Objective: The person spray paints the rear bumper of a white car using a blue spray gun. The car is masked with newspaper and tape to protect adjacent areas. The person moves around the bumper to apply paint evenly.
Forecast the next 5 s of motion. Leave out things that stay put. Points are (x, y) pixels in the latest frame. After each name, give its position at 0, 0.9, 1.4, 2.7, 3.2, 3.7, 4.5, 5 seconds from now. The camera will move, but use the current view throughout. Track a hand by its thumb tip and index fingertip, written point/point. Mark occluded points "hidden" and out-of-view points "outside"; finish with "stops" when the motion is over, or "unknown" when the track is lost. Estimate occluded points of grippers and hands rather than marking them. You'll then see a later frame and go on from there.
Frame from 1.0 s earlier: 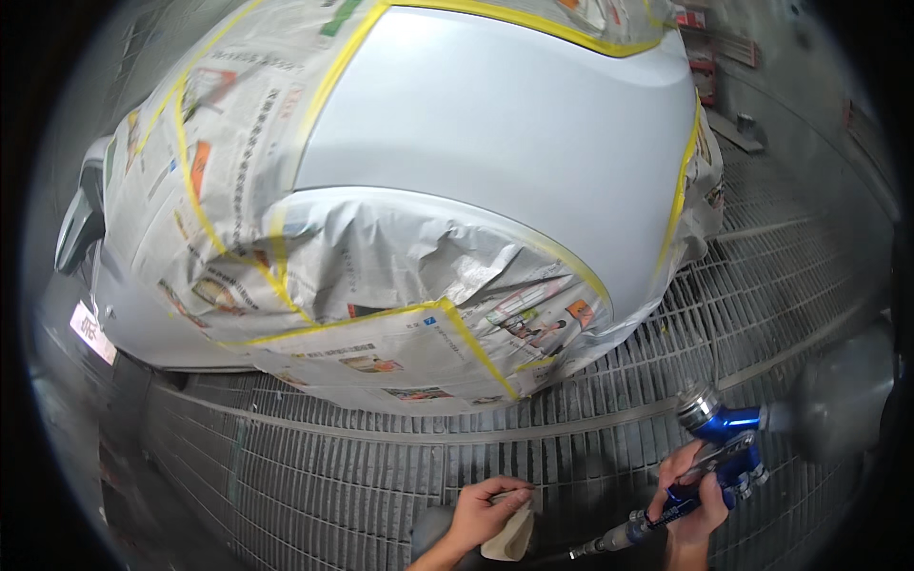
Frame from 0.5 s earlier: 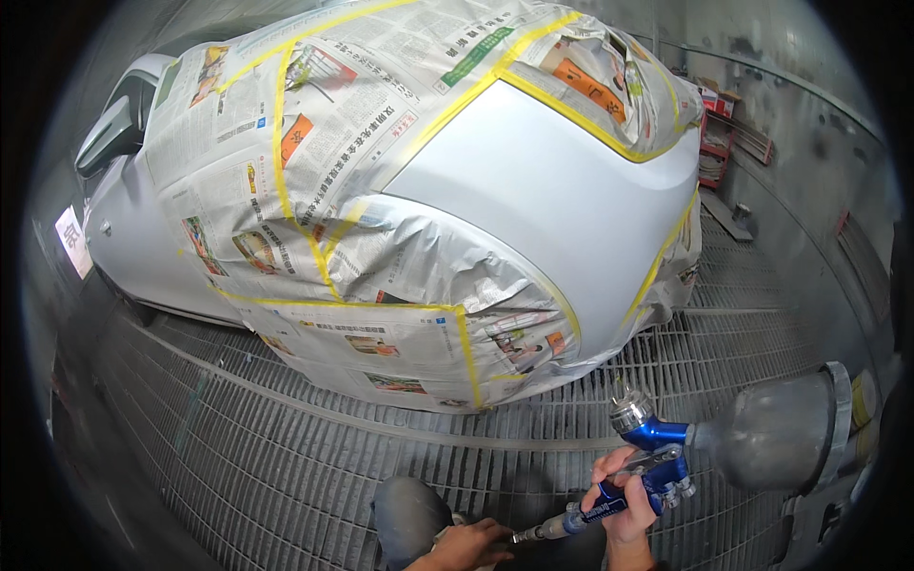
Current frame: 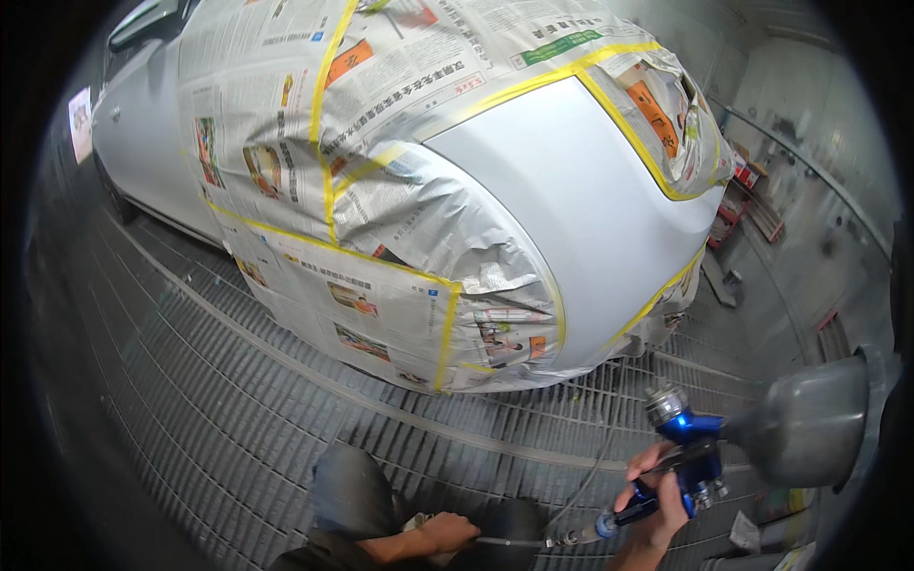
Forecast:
blue spray gun with grey paint cup: (703, 440) (802, 484) (667, 524) (678, 483) (663, 497) (694, 481) (674, 487) (649, 469)
beige wiping cloth: (423, 531) (439, 520) (409, 537) (382, 511) (382, 512) (383, 519) (374, 539) (362, 524)
grey air hose: (503, 542) (529, 524) outside outside outside outside (489, 564) (482, 540)
left hand: (471, 547)/(467, 539) (482, 519)/(476, 511) (444, 516)/(442, 507) (398, 469)/(412, 469) (394, 468)/(412, 468) (393, 477)/(412, 474) (370, 489)/(391, 489) (357, 494)/(384, 494)
right hand: (671, 471)/(657, 452) (775, 502)/(764, 475) (646, 547)/(642, 514) (647, 517)/(633, 488) (638, 526)/(630, 507) (672, 511)/(646, 489) (666, 510)/(632, 504) (644, 488)/(610, 481)

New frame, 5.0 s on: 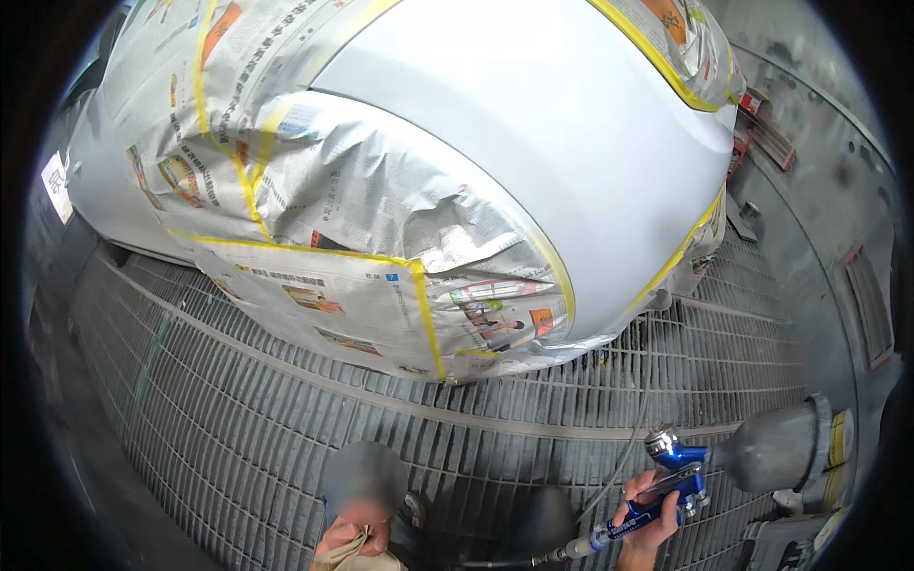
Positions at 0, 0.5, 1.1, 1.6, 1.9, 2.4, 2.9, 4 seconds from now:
blue spray gun with grey paint cup: (691, 465) (699, 469) (716, 405) (663, 438) (768, 440) (627, 489) (394, 411) (400, 401)
beige wiping cloth: (357, 555) (357, 529) (359, 517) (360, 507) (361, 502) (364, 494) outside hidden
grey air hose: (494, 564) (647, 424) (605, 407) (520, 511) outside outside (487, 528) (603, 446)
left hand: (346, 524)/(378, 519) (352, 523)/(371, 516) (352, 541)/(380, 533) (352, 509)/(379, 504) (371, 459)/(400, 449) (375, 441)/(402, 434) (326, 553)/(364, 552) (319, 524)/(353, 520)
right hand: (685, 490)/(644, 482) (686, 497)/(649, 480) (696, 455)/(643, 434) (645, 483)/(595, 465) (736, 495)/(677, 469) (590, 525)/(609, 453) (421, 443)/(419, 423) (439, 441)/(442, 427)

